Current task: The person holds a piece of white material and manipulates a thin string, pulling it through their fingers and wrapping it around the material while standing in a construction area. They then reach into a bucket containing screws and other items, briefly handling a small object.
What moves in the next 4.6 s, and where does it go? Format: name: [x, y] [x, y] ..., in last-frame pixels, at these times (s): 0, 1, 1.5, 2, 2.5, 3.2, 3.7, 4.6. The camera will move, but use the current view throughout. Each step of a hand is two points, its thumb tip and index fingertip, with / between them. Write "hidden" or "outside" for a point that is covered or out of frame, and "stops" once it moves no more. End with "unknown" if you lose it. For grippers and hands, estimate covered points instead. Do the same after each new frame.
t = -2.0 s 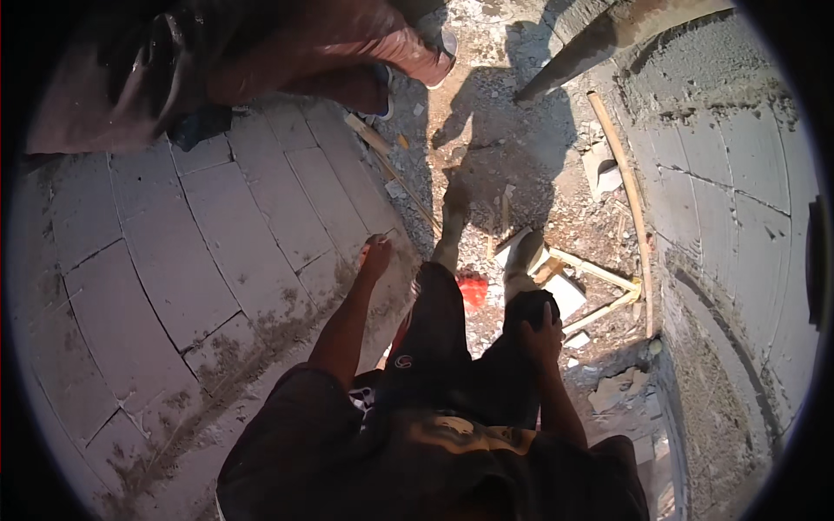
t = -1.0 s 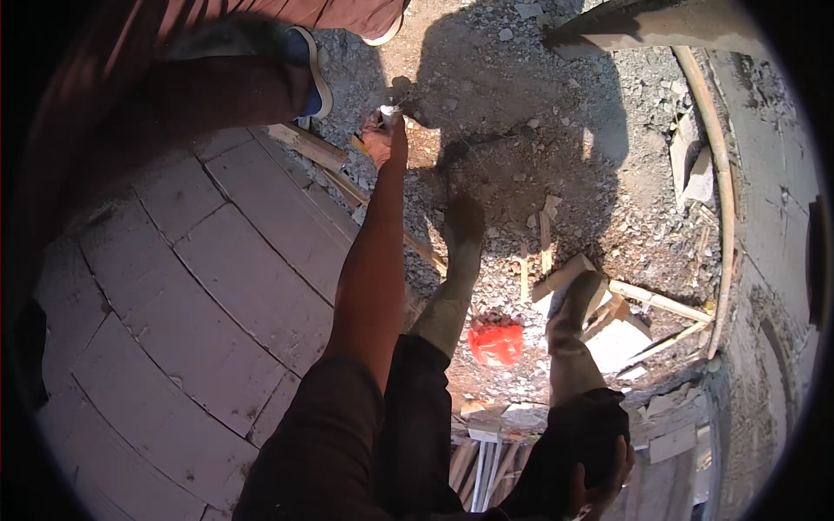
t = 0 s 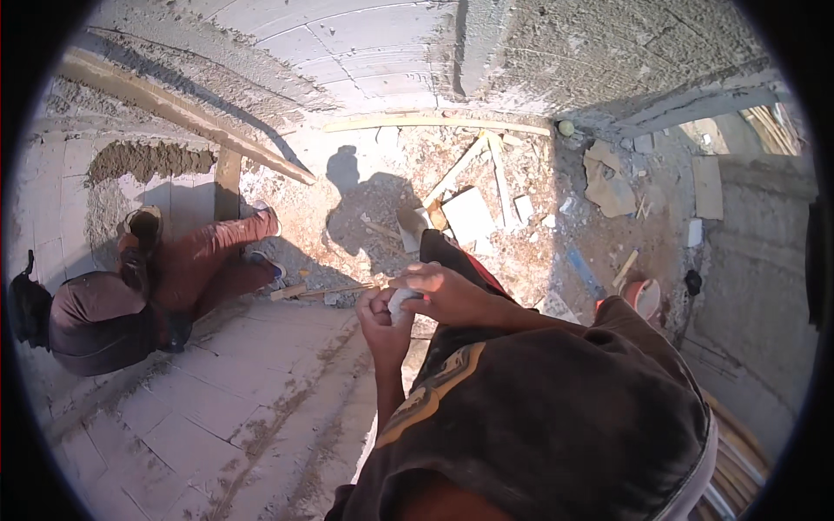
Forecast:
white block wrapped with string: [403, 303] [724, 352] [750, 335] [785, 283] [800, 252] hidden [805, 201] [778, 188]
thin white string: hidden [722, 352] [749, 335] [780, 284] [792, 244] [805, 211] [803, 210] [750, 216]
left hand: [413, 306]/[378, 282] [717, 357]/[718, 352] [749, 341]/[747, 338] [775, 286]/[774, 284] [785, 242]/[783, 241] [804, 226]/[801, 225] [803, 211]/[799, 207] [716, 247]/[714, 241]
right hand: [408, 303]/[395, 280] [720, 360]/[727, 349] [747, 339]/[749, 336] [786, 286]/[784, 284] [803, 252]/[800, 246] unknown

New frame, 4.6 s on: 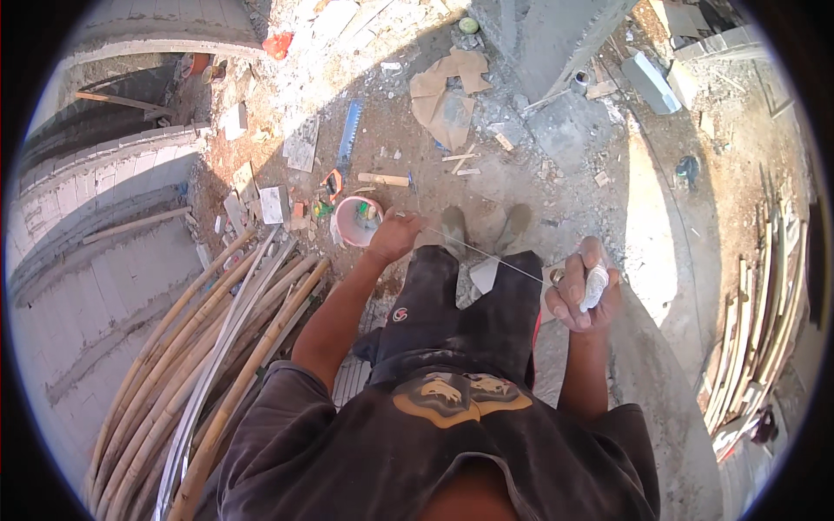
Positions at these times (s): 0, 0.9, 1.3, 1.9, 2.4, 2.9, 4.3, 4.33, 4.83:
white block wrapped with string: [594, 287] [499, 168] [484, 194] [543, 201] [519, 209] [499, 160] [496, 203] [495, 193] [494, 209]
thin white string: [485, 254] [462, 188] [430, 168] [435, 166] [436, 176] [491, 175] [441, 176] [441, 176] [487, 195]
left hand: [413, 229]/[422, 222] [418, 205]/[416, 202] [434, 173]/[427, 172] [422, 212]/[417, 209] [498, 214]/[498, 164] [482, 188]/[486, 183] [480, 197]/[486, 190] stops
right hand: [613, 271]/[585, 267] [496, 168]/[501, 162] [483, 199]/[483, 189] [540, 195]/[543, 194] [517, 204]/[520, 190] [503, 161]/[504, 154] [497, 191]/[500, 184] [497, 187]/[501, 181] [497, 203]/[498, 199]

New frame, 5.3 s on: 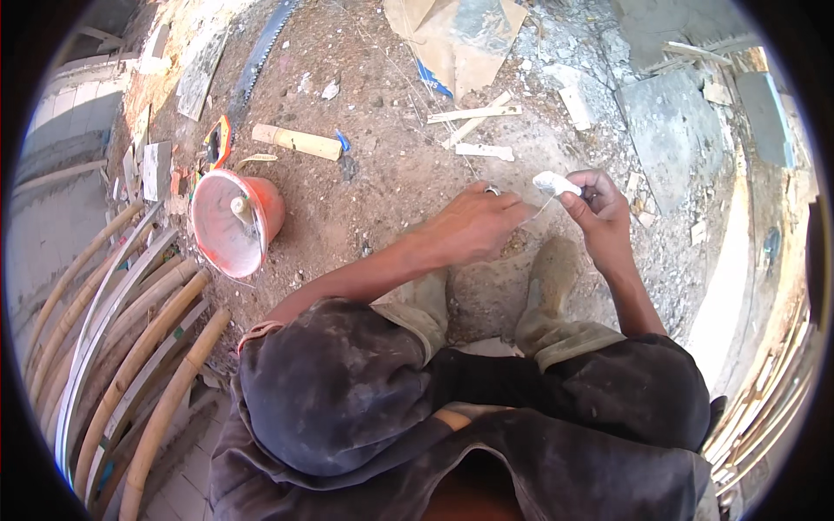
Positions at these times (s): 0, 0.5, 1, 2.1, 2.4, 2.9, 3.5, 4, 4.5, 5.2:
white block wrapped with string: [555, 185] [564, 197] [580, 184] [586, 192] [569, 197] [554, 207] [578, 193] [573, 194] [574, 194] [594, 187]
thin white string: [537, 212] [506, 170] [488, 165] [514, 153] [453, 208] [425, 222] [419, 207] [424, 222] [425, 226] [396, 215]
left hand: [499, 231]/[525, 213] [475, 155]/[442, 106] [436, 164]/[427, 151] [459, 174]/[466, 149] [389, 202]/[384, 197] [345, 209]/[342, 216] [383, 224]/[379, 203] [397, 220]/[391, 214] [386, 216]/[369, 198] [361, 219]/[351, 199]
right hand: [557, 203]/[558, 195] [588, 188]/[559, 184] [597, 176]/[588, 174] [601, 187]/[591, 187] [581, 192]/[576, 188] [560, 204]/[559, 201] [592, 186]/[581, 183] [589, 187]/[576, 184] [589, 186]/[580, 184] [604, 183]/[598, 183]

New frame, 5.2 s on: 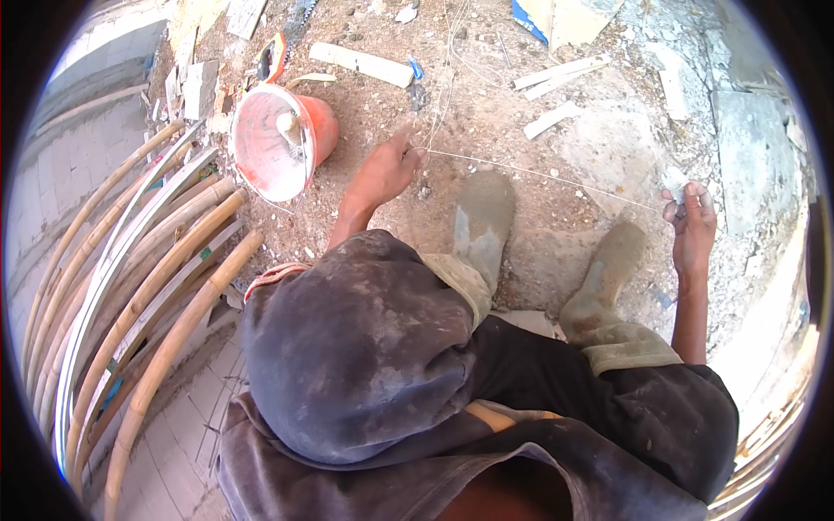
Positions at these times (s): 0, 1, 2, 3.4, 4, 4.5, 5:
white block wrapped with string: [678, 185] [670, 187] [625, 165] stops
thin white string: [467, 158] [460, 167] [465, 162] [484, 173] [491, 191] [497, 186] [501, 181]
left hand: [425, 156]/[416, 132] [433, 179]/[420, 149] [439, 193]/[440, 133] [477, 194]/[474, 190] [486, 197]/[484, 194] [488, 189]/[493, 185] [489, 173]/[494, 178]
right hand: [689, 185]/[682, 182] [683, 187]/[677, 186] [531, 173]/[514, 145] [515, 173]/[507, 152] [511, 186]/[509, 170] [516, 179]/[515, 157] [522, 172]/[522, 147]

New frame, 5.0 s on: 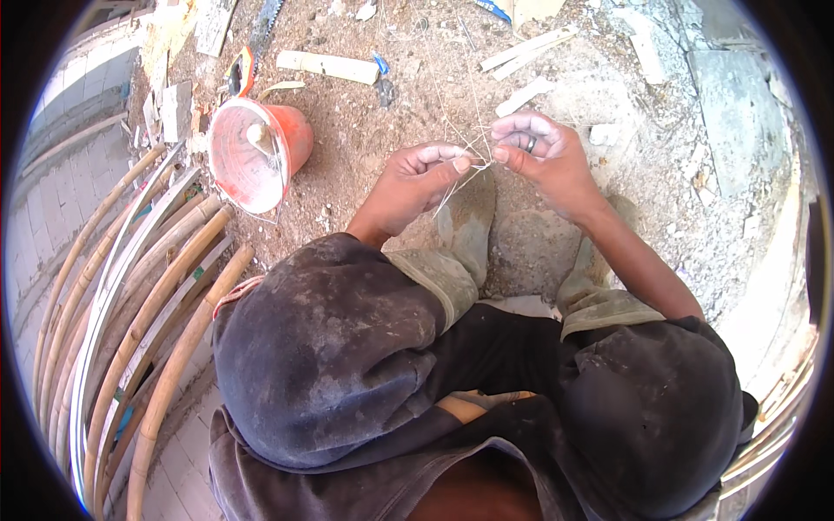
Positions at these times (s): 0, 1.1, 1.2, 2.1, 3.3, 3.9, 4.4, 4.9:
thin white string: [474, 164] [451, 162] [458, 161] [459, 149] [455, 179] [451, 162] [476, 195] [497, 139]
left hand: [460, 158]/[467, 162] [439, 179]/[442, 186] [440, 177]/[439, 186] [441, 154]/[448, 172] [440, 155]/[452, 154] [393, 127]/[393, 115] [424, 137]/[429, 132] [434, 145]/[412, 98]
right hand: [495, 152]/[493, 127] [488, 156]/[462, 154] [489, 154]/[472, 149] [485, 124]/[481, 115] [480, 185]/[480, 172] [509, 184]/[508, 175] [529, 188]/[523, 181] [546, 164]/[537, 155]

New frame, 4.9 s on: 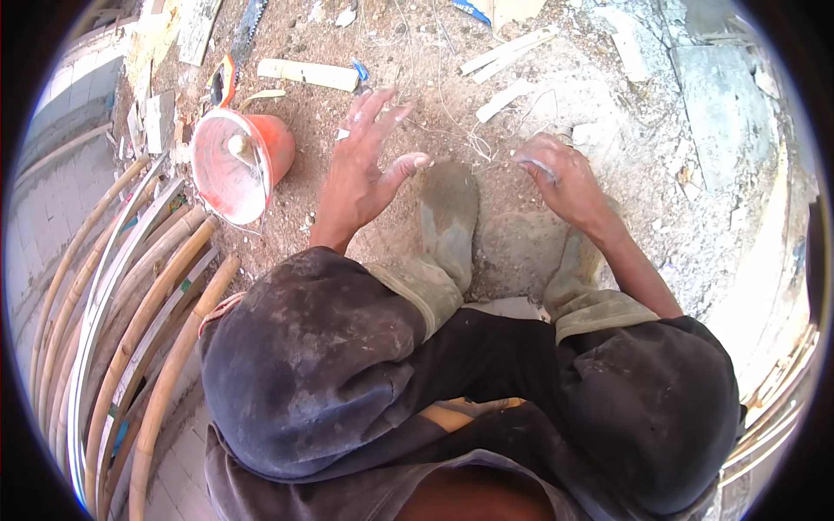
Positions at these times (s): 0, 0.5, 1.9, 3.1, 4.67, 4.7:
thin white string: [478, 143] [493, 160] [475, 171] [452, 159] [486, 140] [486, 141]
left hand: [415, 152]/[392, 105] [473, 199]/[482, 144] [452, 171]/[451, 165] [421, 144]/[423, 142] [468, 163]/[462, 145] [469, 166]/[464, 148]
right hand: [528, 166]/[518, 157] [552, 160]/[531, 148] [568, 166]/[544, 160] [556, 176]/[534, 163] [518, 185]/[514, 175] [519, 186]/[514, 176]

